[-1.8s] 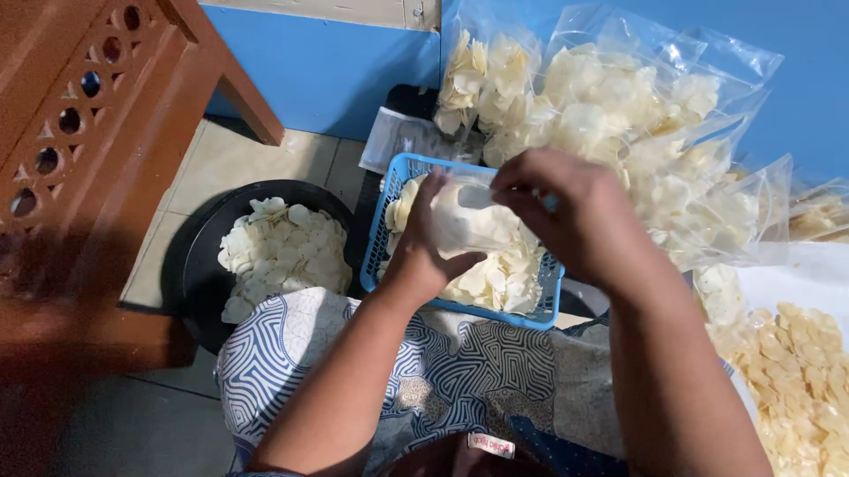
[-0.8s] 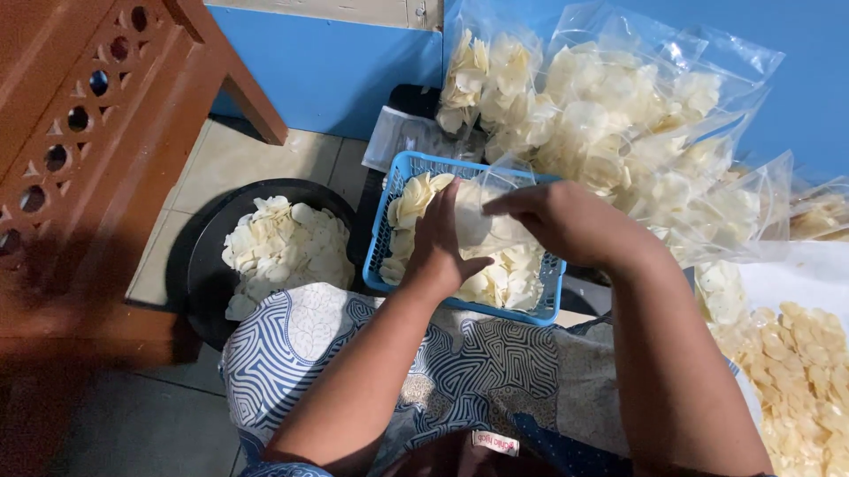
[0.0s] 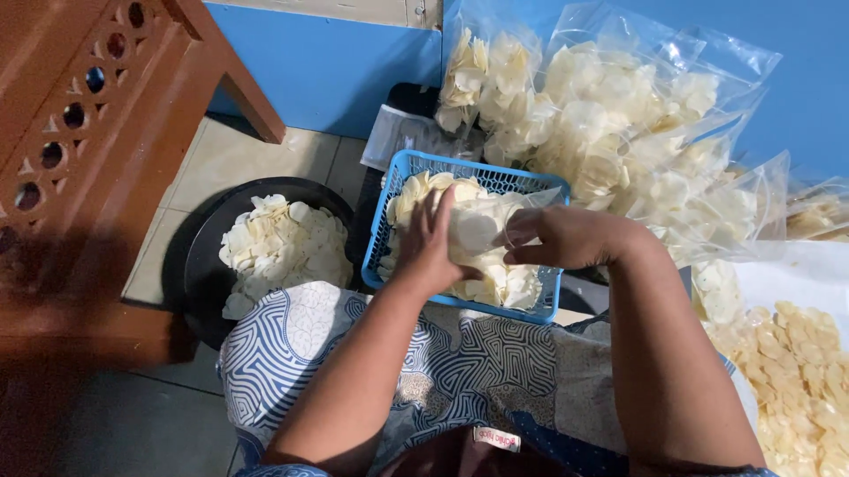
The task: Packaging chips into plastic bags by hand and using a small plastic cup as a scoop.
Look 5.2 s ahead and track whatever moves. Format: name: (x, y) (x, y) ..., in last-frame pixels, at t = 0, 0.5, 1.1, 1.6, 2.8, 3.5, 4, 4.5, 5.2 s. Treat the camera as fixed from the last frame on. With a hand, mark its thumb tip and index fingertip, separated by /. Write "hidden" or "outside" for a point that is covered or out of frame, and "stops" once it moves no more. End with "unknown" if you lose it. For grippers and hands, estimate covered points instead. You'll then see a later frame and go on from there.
small clear plastic bag with chips: (494, 223) (497, 234) (487, 215) (475, 194) (439, 174) (482, 172) (464, 176) (469, 199) (475, 203)
left hand: (481, 280)/(450, 183) (479, 278)/(460, 192) (492, 254)/(471, 191) (514, 239)/(461, 140) (461, 188)/(413, 128) (491, 217)/(449, 139) (479, 205)/(416, 116) (467, 177)/(450, 125) (456, 165)/(452, 123)
right hand: (510, 263)/(512, 254) (511, 273)/(483, 251) (497, 244)/(497, 234) (495, 224)/(482, 219) (496, 246)/(489, 218) (517, 160)/(538, 105) (519, 192)/(510, 187) (520, 195)/(519, 195) (532, 147)/(539, 137)

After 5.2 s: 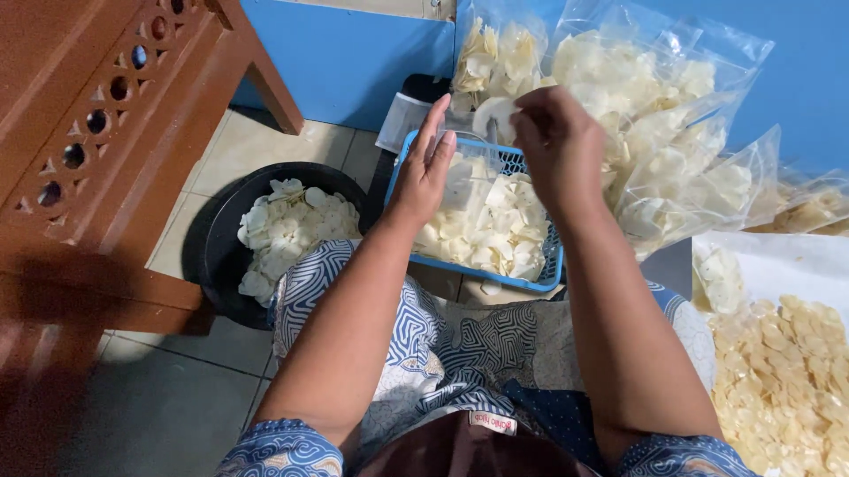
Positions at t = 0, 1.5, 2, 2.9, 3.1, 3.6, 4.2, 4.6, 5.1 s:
small clear plastic bag with chips: (467, 175) (465, 164) (469, 165) (467, 168) (467, 169) (467, 166) (466, 161) stops
right hand: (517, 119)/(523, 109) (534, 128)/(541, 119) (521, 117)/(500, 99) (511, 196)/(515, 186) (523, 193)/(530, 179) (544, 139)/(546, 131) (532, 110)/(519, 100) (533, 199)/(512, 184) (529, 150)/(522, 134)

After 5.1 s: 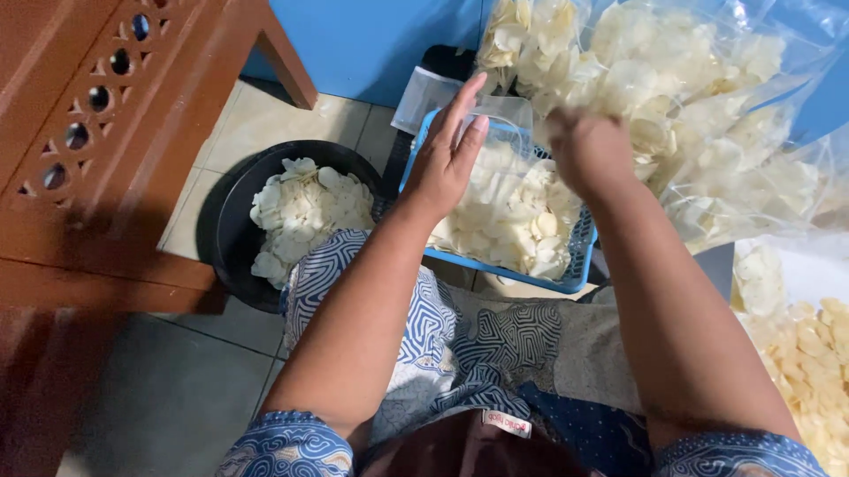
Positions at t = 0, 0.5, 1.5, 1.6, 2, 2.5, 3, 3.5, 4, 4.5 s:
left hand: (483, 125)/(481, 81) (491, 127)/(496, 82) (501, 129)/(506, 83) (495, 124)/(499, 80) (492, 131)/(491, 87) (491, 132)/(494, 85) (488, 131)/(494, 84) (490, 127)/(499, 83) (497, 132)/(503, 88) (530, 191)/(486, 76)
right hand: (561, 137)/(553, 119) (533, 128)/(522, 115) (515, 180)/(502, 149) (520, 143)/(520, 129) (571, 169)/(580, 176) (585, 123)/(578, 119) (509, 143)/(517, 148) (502, 189)/(497, 144) (522, 183)/(502, 144) (514, 148)/(510, 140)

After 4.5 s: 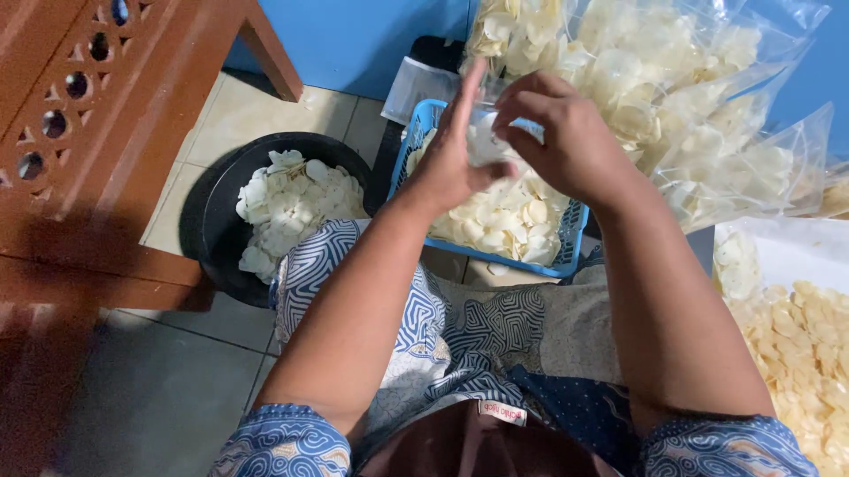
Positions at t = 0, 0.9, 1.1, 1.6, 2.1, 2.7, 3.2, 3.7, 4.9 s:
small clear plastic bag with chips: (486, 138) (481, 123) (482, 124) (478, 128) (489, 138) (476, 115) (431, 81) (402, 66) (499, 129)
round pale chip: hidden hidden hidden (543, 166) (513, 102) hidden hidden hidden hidden
left hand: (522, 175)/(478, 61) (508, 156)/(454, 85) (509, 163)/(453, 92) (498, 171)/(451, 92) (509, 177)/(468, 91) (496, 155)/(437, 80) (466, 117)/(390, 53) (442, 103)/(355, 39) (510, 183)/(466, 80)
right hand: (506, 134)/(502, 125) (516, 212)/(537, 197) (522, 223)/(534, 194) (535, 172)/(542, 166) (533, 92)/(539, 89) (560, 107)/(558, 106) (502, 210)/(475, 195) (440, 235)/(427, 194) (571, 80)/(584, 79)

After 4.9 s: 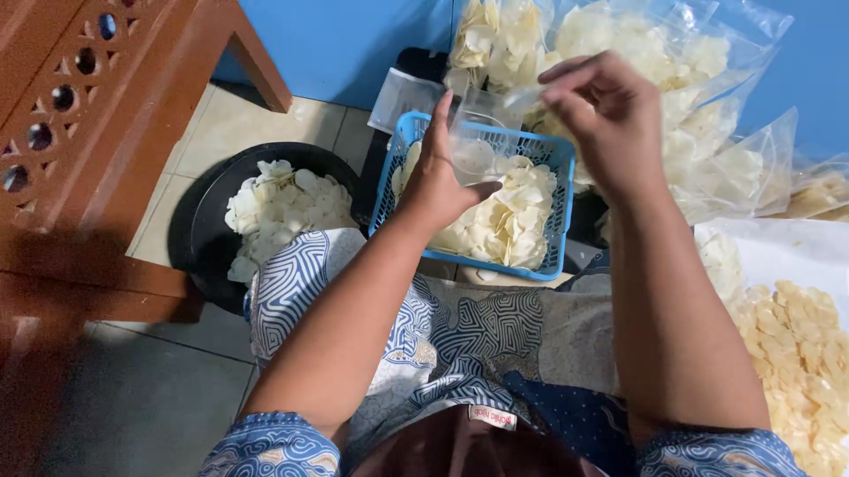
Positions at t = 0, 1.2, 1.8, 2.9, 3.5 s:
small clear plastic bag with chips: (480, 140) (446, 118) (436, 116) (445, 111) (432, 107)
left hand: (493, 192)/(447, 94) (469, 151)/(403, 74) (465, 154)/(392, 80) (466, 155)/(400, 77) (458, 149)/(388, 74)
right hand: (546, 95)/(558, 94) (552, 117)/(536, 112) (517, 180)/(514, 182) (522, 144)/(512, 145) (481, 195)/(488, 190)

